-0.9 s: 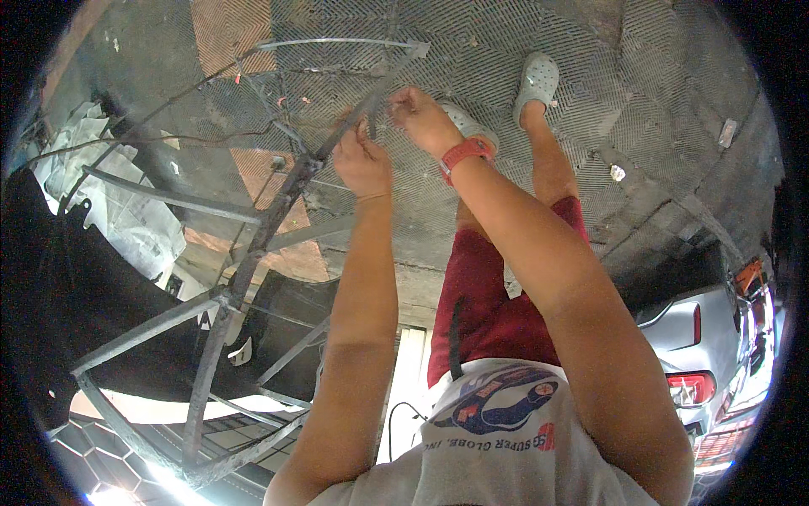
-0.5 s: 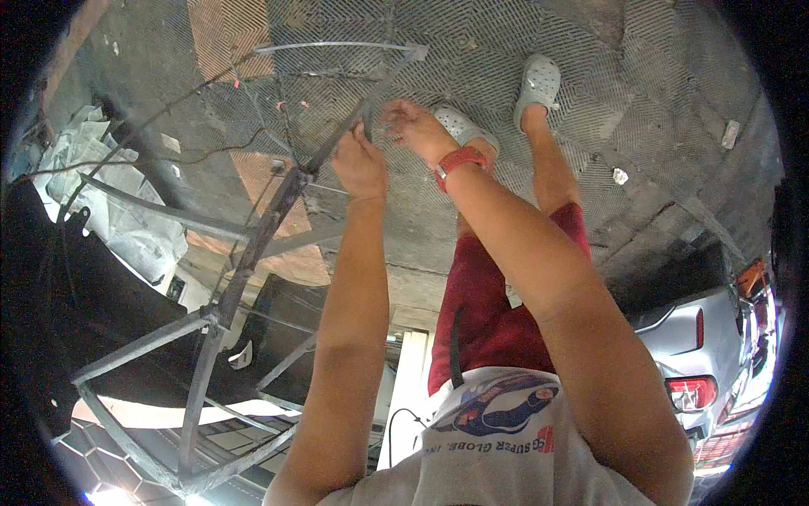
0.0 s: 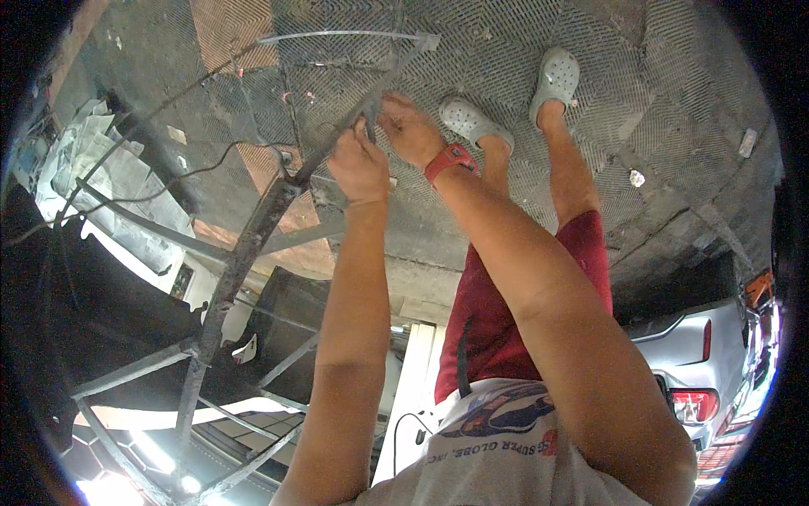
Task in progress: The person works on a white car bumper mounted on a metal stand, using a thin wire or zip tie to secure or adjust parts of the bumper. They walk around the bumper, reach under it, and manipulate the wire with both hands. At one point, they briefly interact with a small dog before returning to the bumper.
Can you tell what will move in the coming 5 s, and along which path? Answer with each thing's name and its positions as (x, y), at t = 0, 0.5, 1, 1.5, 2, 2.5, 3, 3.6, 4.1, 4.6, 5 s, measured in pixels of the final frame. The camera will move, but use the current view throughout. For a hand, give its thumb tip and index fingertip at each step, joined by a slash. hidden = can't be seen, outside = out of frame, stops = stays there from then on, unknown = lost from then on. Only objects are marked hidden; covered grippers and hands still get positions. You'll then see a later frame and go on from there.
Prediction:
thin bent brown wire: (174, 182) (189, 181) (193, 183) (198, 192) (198, 198) (190, 197) (190, 196) (181, 192) (179, 190) (181, 181) (185, 169)
left hand: (361, 123)/(357, 123) (362, 120)/(362, 125) (359, 120)/(358, 122) (362, 117)/(356, 117) (353, 135)/(352, 132) (356, 137)/(354, 131) (353, 138)/(353, 129) (356, 133)/(356, 127) (378, 141)/(363, 128) (380, 130)/(363, 123) (371, 127)/(363, 125)
right hand: (378, 116)/(369, 101) (389, 109)/(380, 104) (372, 108)/(365, 107) (374, 98)/(369, 98) (403, 116)/(402, 115) (378, 129)/(371, 121) (380, 129)/(378, 130) (389, 134)/(394, 134) (385, 145)/(390, 139) (402, 127)/(406, 120) (381, 132)/(380, 117)

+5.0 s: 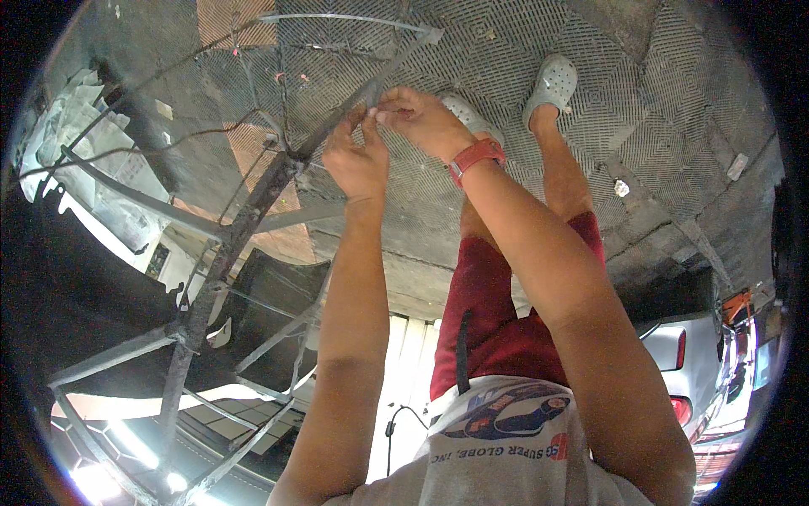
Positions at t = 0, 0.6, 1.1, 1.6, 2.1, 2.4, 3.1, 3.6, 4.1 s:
thin bent brown wire: (174, 144) (183, 109) (184, 98) (179, 86) (184, 83) (184, 80) (186, 84) (185, 88) (182, 96)
left hand: (369, 114)/(361, 112) (367, 117)/(362, 108) (369, 121)/(360, 114) (366, 125)/(337, 108) (360, 121)/(359, 102) (348, 120)/(355, 101) (349, 123)/(356, 106) (347, 124)/(348, 110) (355, 115)/(344, 116)
right hand: (379, 121)/(378, 106) (374, 116)/(378, 105) (360, 112)/(378, 107) (358, 108)/(377, 107) (370, 103)/(372, 97) (393, 111)/(389, 104) (422, 117)/(417, 113) (462, 125)/(459, 122) (483, 122)/(481, 118)

